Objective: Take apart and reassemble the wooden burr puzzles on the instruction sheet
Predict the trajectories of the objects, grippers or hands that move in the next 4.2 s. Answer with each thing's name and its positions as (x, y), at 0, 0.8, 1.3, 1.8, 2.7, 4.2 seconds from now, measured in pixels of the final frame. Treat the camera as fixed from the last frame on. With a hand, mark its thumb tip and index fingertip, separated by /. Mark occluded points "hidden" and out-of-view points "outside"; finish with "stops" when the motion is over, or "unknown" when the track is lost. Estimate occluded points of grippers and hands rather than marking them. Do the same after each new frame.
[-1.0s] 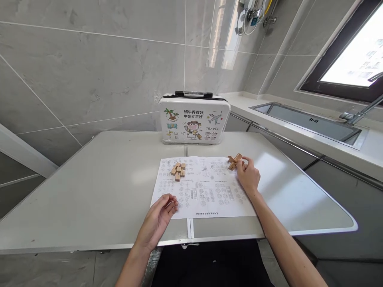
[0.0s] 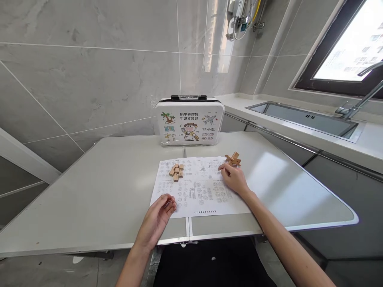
left hand: (167, 197)/(171, 198) (182, 181)/(180, 160) (189, 182)/(187, 165) (181, 186)/(180, 165) (176, 184)/(174, 172) (184, 179)/(181, 167)
right hand: (224, 170)/(219, 172) (193, 171)/(189, 171) (194, 173)/(189, 175) (192, 173)/(188, 174) (184, 185)/(183, 178) (197, 161)/(194, 163)

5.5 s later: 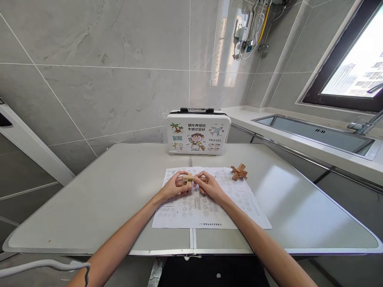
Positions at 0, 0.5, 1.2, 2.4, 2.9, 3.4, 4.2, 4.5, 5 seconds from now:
small light wooden burr puzzle: (187, 180) (188, 180) (188, 180) (184, 173) (183, 174) (184, 174) (187, 176) (188, 177) (188, 179)
light wooden puzzle piece: hidden hidden hidden (186, 188) (186, 189) (190, 179) hidden hidden hidden
left hand: (191, 187)/(188, 175) (191, 187)/(189, 175) (192, 188)/(189, 175) (186, 179)/(184, 170) (185, 178)/(184, 170) (186, 178)/(184, 170) (189, 183)/(186, 171) (190, 185)/(187, 172) (191, 188)/(188, 174)
right hand: (196, 178)/(197, 179) (194, 180)/(196, 179) (194, 180)/(196, 179) (192, 183)/(193, 179) (187, 195)/(187, 189) (194, 181)/(194, 178) (195, 180)/(191, 177) (197, 176)/(192, 180) (196, 178)/(192, 181)

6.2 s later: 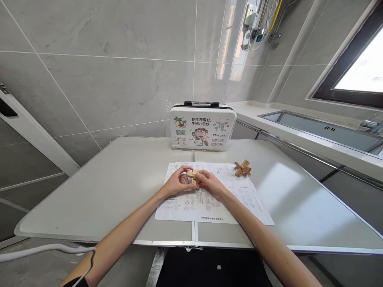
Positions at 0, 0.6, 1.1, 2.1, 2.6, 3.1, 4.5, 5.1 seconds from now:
small light wooden burr puzzle: (191, 177) (191, 174) (193, 174) (226, 164) stops
left hand: (196, 188)/(193, 171) (194, 182)/(192, 169) (194, 183)/(194, 168) (192, 175)/(191, 170) stops
right hand: (197, 174)/(195, 176) (197, 173)/(196, 177) (198, 173)/(200, 184) (226, 158)/(224, 166) (210, 165)/(214, 169) (205, 167)/(207, 172) stops

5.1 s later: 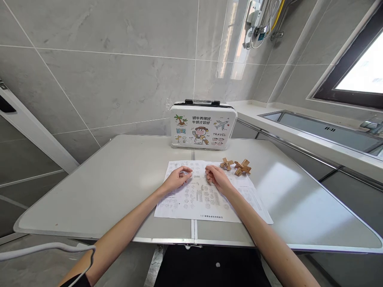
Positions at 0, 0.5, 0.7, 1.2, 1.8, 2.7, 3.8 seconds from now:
brown wooden cross puzzle: (242, 167) (242, 167) (242, 167) (242, 167) (242, 167) (243, 167) (203, 168)
right hand: (205, 166)/(207, 171) (205, 166)/(207, 170) (205, 166)/(207, 170) (205, 166)/(208, 170) (233, 157)/(228, 165) (239, 159)/(238, 165) (197, 176)/(198, 184)

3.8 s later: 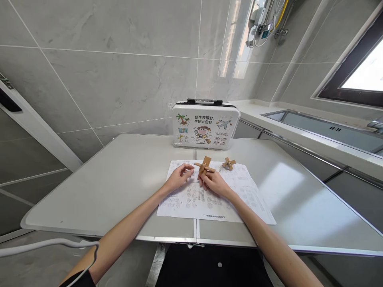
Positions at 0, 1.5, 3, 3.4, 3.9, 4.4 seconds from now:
brown wooden cross puzzle: (205, 167) (194, 174) (194, 174) (194, 177) (194, 177) (197, 176)
left hand: (194, 171)/(194, 169) (202, 189)/(196, 166) (200, 187)/(197, 165) (198, 187)/(198, 164) (200, 190)/(199, 165) (205, 192)/(199, 163)
right hand: (199, 175)/(200, 183) (202, 171)/(201, 172) (204, 175)/(203, 176) (203, 175)/(199, 174) (202, 175)/(199, 174) (203, 175)/(200, 177)

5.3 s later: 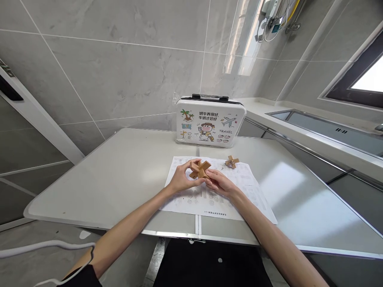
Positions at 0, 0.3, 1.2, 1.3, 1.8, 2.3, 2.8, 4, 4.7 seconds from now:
left hand: (204, 180)/(200, 173) (201, 180)/(201, 161) (196, 164)/(204, 164) (197, 166)/(203, 165) (199, 170)/(203, 163) (199, 170)/(203, 163) (203, 176)/(198, 155) (198, 166)/(198, 160) (199, 169)/(202, 163)
right hand: (206, 172)/(208, 179) (205, 170)/(209, 177) (201, 172)/(203, 176) (201, 172)/(203, 178) (203, 170)/(208, 178) (202, 174)/(207, 180) (202, 170)/(199, 170) (205, 173)/(206, 169) (206, 167)/(207, 168)

